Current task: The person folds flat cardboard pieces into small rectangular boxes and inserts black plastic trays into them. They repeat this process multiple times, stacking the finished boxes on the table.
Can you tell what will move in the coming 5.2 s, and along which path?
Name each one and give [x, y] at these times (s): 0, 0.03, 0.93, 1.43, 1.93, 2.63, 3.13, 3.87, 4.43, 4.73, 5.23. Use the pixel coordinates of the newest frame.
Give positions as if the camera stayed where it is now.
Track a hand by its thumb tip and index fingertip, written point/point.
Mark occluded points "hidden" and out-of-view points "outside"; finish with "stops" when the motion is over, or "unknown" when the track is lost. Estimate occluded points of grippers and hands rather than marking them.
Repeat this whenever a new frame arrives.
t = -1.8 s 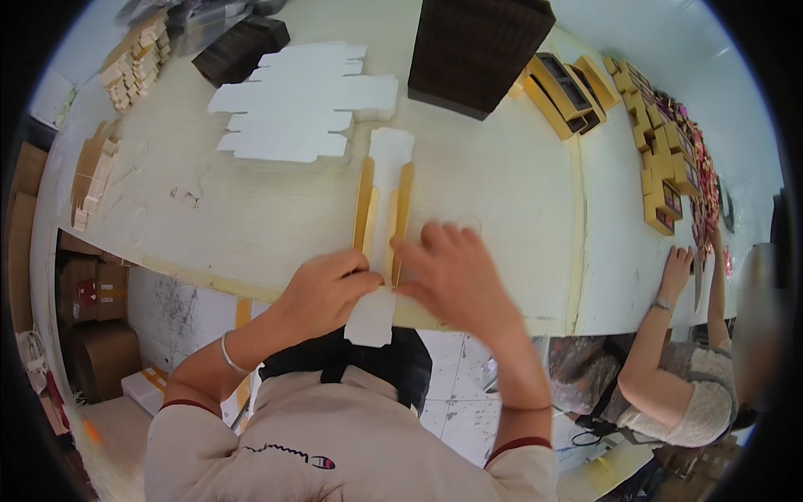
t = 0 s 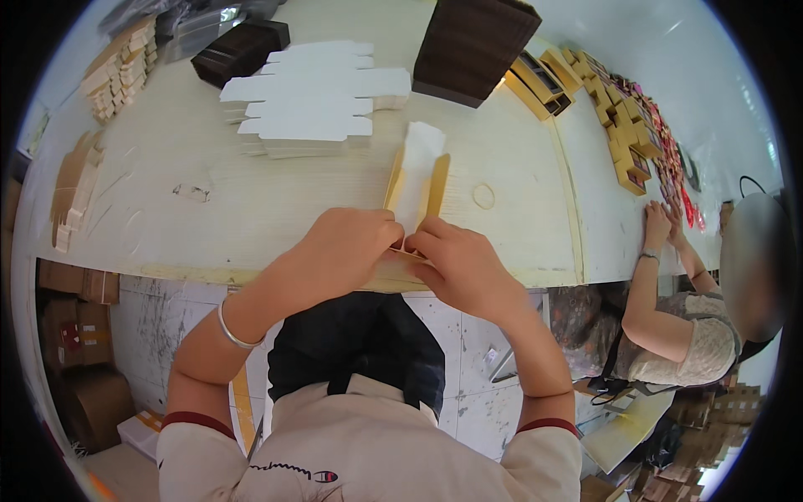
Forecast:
gold cardboard box: [414, 207] [415, 207] [384, 230] [377, 215] [377, 210] [376, 208] [382, 234] [374, 225] [380, 228] [378, 233] [393, 244]
black plastic tray: hidden hidden hidden hidden hidden hidden hidden hidden outside [473, 122] [400, 229]
left hand: [386, 254]/[385, 248] [386, 254]/[386, 247] [365, 303]/[368, 279] [388, 270]/[381, 254] [386, 262]/[382, 258] [371, 259]/[372, 244] [360, 296]/[341, 273] [353, 267]/[350, 209] [358, 270]/[350, 198] [357, 273]/[351, 194] [365, 262]/[375, 188]
right hand: [417, 266]/[418, 255] [417, 264]/[418, 255] [431, 287]/[409, 263] [394, 266]/[398, 258] [401, 287]/[397, 271] [403, 266]/[386, 244] [413, 212]/[415, 181] [506, 106]/[511, 79] [518, 4]/[526, 3] [528, 112]/[505, 87] [428, 206]/[415, 205]

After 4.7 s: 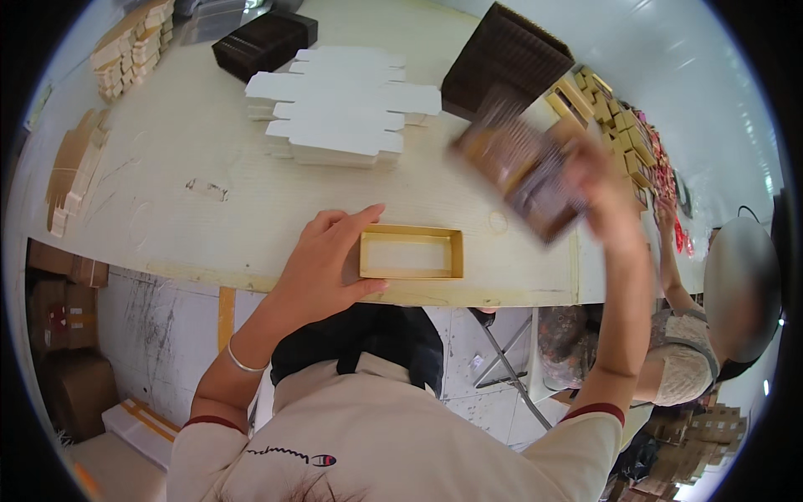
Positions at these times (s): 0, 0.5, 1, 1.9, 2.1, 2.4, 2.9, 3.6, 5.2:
gold cardboard box: [410, 252] [424, 264] [423, 264] [400, 245] [402, 241] [407, 249] [550, 216] [544, 198] [544, 198]
black plastic tray: [521, 169] [435, 252] [427, 255] [404, 239] [407, 237] [411, 244] [555, 207] [551, 196] [551, 196]
gold cardboard box: [343, 98] [343, 98] [343, 98] [343, 98] [343, 98] [343, 98] [347, 95] [348, 66] [397, 313]
left hand: [377, 285]/[380, 209] [387, 275]/[404, 206] [385, 280]/[412, 223] [381, 269]/[415, 198] [382, 268]/[413, 196] [393, 279]/[401, 200] [345, 160]/[349, 122] [306, 84]/[306, 81] [375, 304]/[371, 290]
right hand: [564, 163]/[543, 133] [454, 229]/[440, 226] [447, 233]/[455, 234] [455, 275]/[432, 254] [448, 274]/[431, 246] [410, 285]/[421, 248] [556, 238]/[567, 213] [476, 252]/[489, 219] [415, 363]/[408, 314]

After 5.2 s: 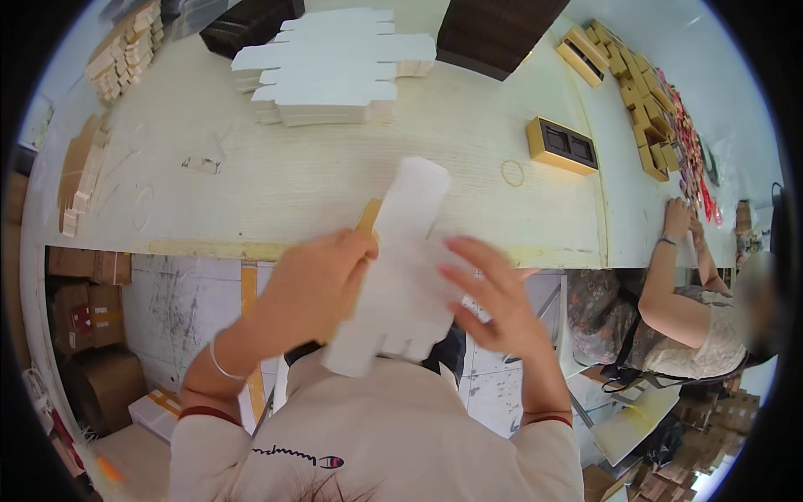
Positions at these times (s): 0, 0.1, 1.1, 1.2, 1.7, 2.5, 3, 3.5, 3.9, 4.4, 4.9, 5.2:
gold cardboard box: [399, 276] [393, 274] [396, 218] [396, 215] [407, 220] [403, 211] [412, 192] [422, 200] [411, 208] [400, 223] [389, 209] [393, 204]
left hand: [374, 267]/[369, 253] [362, 260]/[367, 238] [387, 226]/[399, 209] [364, 243]/[367, 220] [353, 287]/[375, 249] [397, 269]/[387, 261] [404, 244]/[399, 227] [384, 264]/[382, 253] [396, 273]/[402, 231] [376, 294]/[380, 268] [390, 265]/[390, 260] [389, 265]/[390, 256]
right hand: [421, 333]/[409, 276] [453, 310]/[451, 266] [420, 237]/[420, 231] [420, 233]/[420, 225] [419, 274]/[418, 247] [438, 296]/[410, 253] [417, 256]/[422, 234] [415, 282]/[405, 255] [420, 267]/[414, 222] [446, 280]/[419, 251] [418, 276]/[403, 241] [426, 290]/[412, 258]

